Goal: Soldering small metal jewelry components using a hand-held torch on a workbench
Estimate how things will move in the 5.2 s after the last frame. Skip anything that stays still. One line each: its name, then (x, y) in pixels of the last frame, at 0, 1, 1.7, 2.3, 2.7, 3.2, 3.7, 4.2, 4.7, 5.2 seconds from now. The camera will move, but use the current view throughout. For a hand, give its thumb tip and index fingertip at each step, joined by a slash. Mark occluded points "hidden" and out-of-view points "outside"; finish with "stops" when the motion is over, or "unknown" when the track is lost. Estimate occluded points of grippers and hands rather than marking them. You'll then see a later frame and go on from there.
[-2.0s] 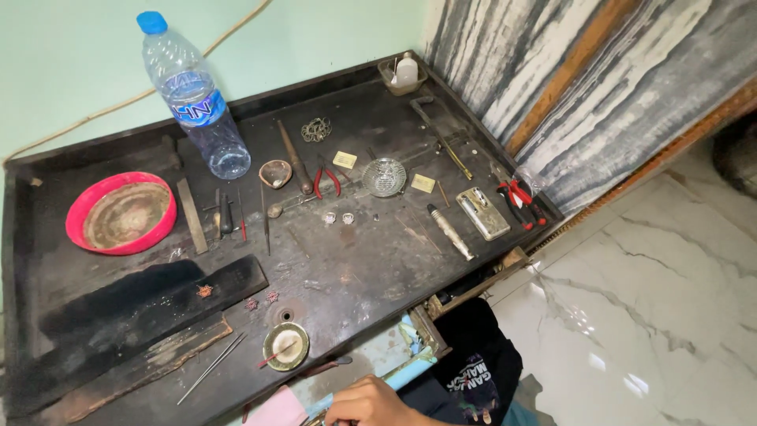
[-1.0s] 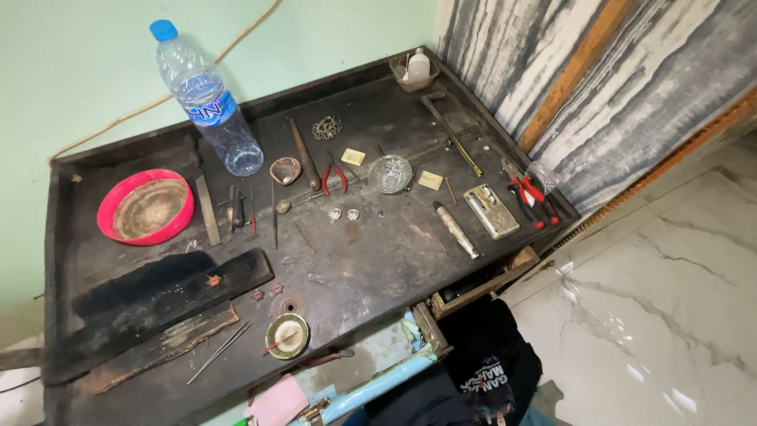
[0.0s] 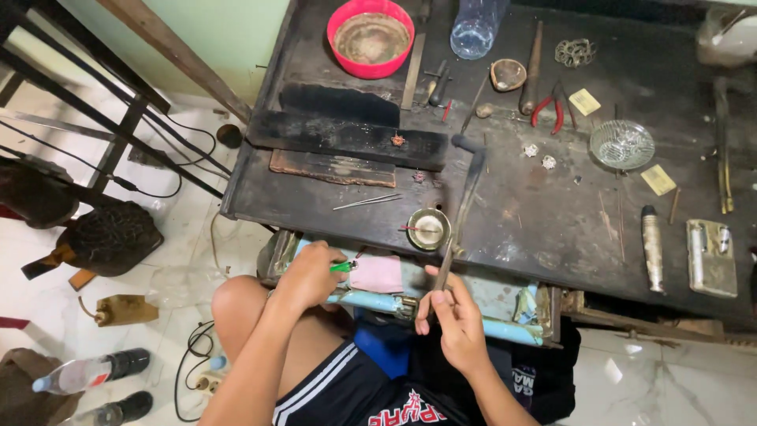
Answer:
metal soldering torch: (451, 246) (433, 252) (389, 250) (355, 222) (338, 216) (356, 220) (361, 222) (361, 217) (356, 207) (353, 207)
green lighter: (341, 267) (411, 198) (354, 274) (347, 246) stops
left hand: (341, 274)/(338, 269) (406, 172)/(418, 207) (372, 275)/(363, 252) (350, 257)/(346, 233) (336, 250)/(331, 228) (348, 260)/(345, 236) (350, 255)/(349, 232) (349, 249)/(349, 223) (342, 240)/(343, 214) (340, 240)/(340, 215)
right hand: (435, 295)/(429, 270) (409, 315)/(446, 267) (374, 302)/(402, 246) (338, 348)/(335, 342) (332, 354)/(333, 341) (332, 360)/(338, 355) (346, 365)/(340, 337) (486, 244)/(488, 238) (479, 247)/(482, 238) (478, 247)/(479, 241)

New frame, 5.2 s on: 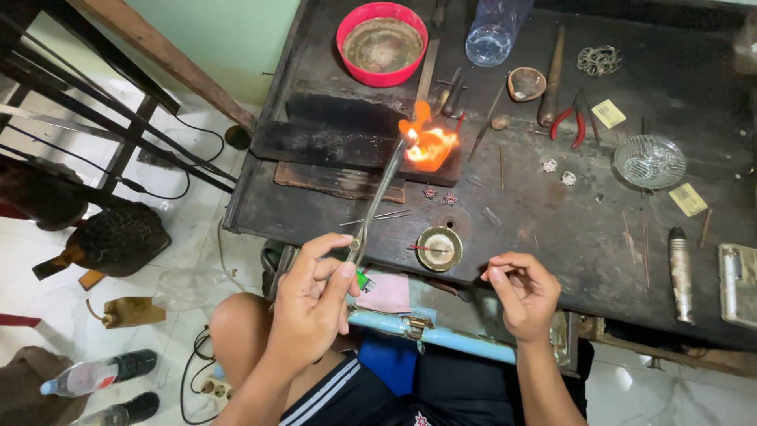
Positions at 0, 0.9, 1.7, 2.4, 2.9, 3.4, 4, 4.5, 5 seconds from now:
metal soldering torch: (362, 233) (356, 241) (358, 217) (348, 208) (334, 214) (355, 247) (361, 251) (389, 258) (384, 258)
left hand: (348, 269)/(348, 242) (342, 279)/(343, 250) (340, 248)/(352, 222) (330, 239)/(339, 213) (316, 243)/(323, 215) (341, 284)/(344, 256) (348, 286)/(352, 260) (369, 296)/(379, 271) (367, 294)/(376, 270)

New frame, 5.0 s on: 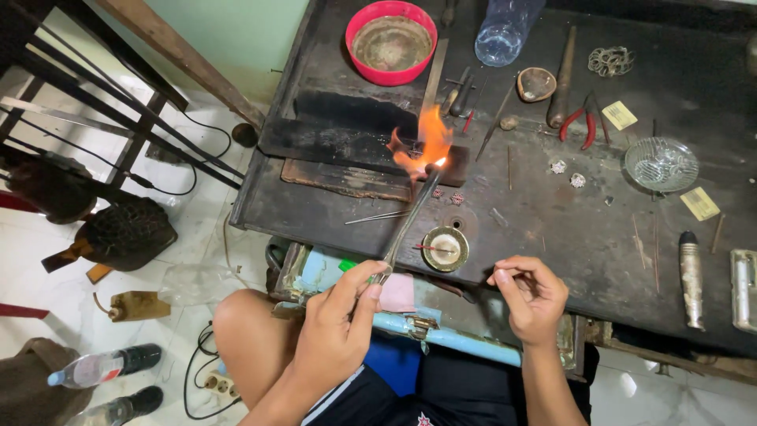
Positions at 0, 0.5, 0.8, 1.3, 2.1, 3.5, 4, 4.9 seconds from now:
metal soldering torch: (392, 256) (343, 216) (342, 201) (334, 225) (390, 257) (334, 240) (366, 256) (372, 256)
left hand: (374, 291)/(383, 267) (332, 247)/(332, 222) (325, 227)/(326, 197) (320, 258)/(323, 232) (376, 292)/(384, 268) (326, 273)/(320, 253) (355, 292)/(352, 269) (363, 290)/(363, 268)

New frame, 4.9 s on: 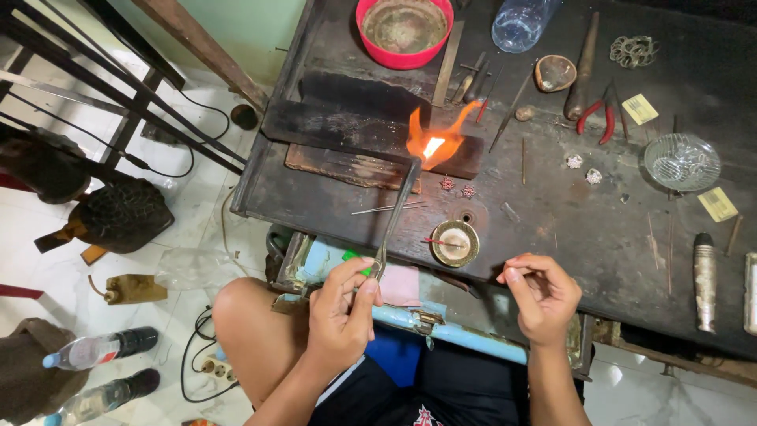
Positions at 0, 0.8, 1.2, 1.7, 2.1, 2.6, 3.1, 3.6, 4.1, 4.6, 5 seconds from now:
metal soldering torch: (382, 251) (368, 240) (374, 188) (355, 224) (373, 209) (388, 239) (358, 225) (375, 245) (317, 201) (320, 226) (355, 240)
left hand: (371, 287)/(372, 263) (354, 270)/(352, 247) (351, 215)/(359, 184) (341, 255)/(343, 228) (360, 242)/(360, 215) (371, 273)/(375, 248) (345, 257)/(345, 232) (358, 280)/(361, 256) (310, 221)/(305, 200) (312, 246)/(307, 227) (344, 271)/(341, 248)

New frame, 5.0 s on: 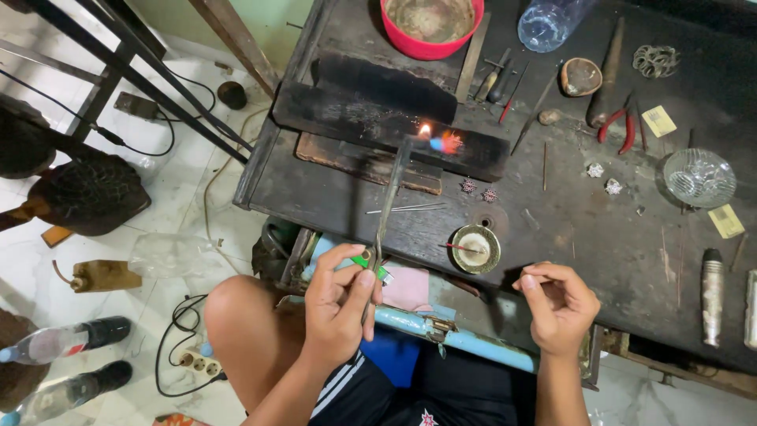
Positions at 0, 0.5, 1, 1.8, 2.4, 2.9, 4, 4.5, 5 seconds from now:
metal soldering torch: (378, 243) (345, 223) (348, 230) (355, 232) (356, 228) (357, 227) (344, 219) (345, 220) (344, 227)
left hand: (366, 276)/(362, 251) (337, 244)/(331, 222) (338, 251)/(333, 231) (345, 253)/(338, 233) (347, 251)/(343, 232) (348, 251)/(342, 230) (337, 239)/(330, 217) (338, 240)/(332, 218) (337, 248)/(330, 231)

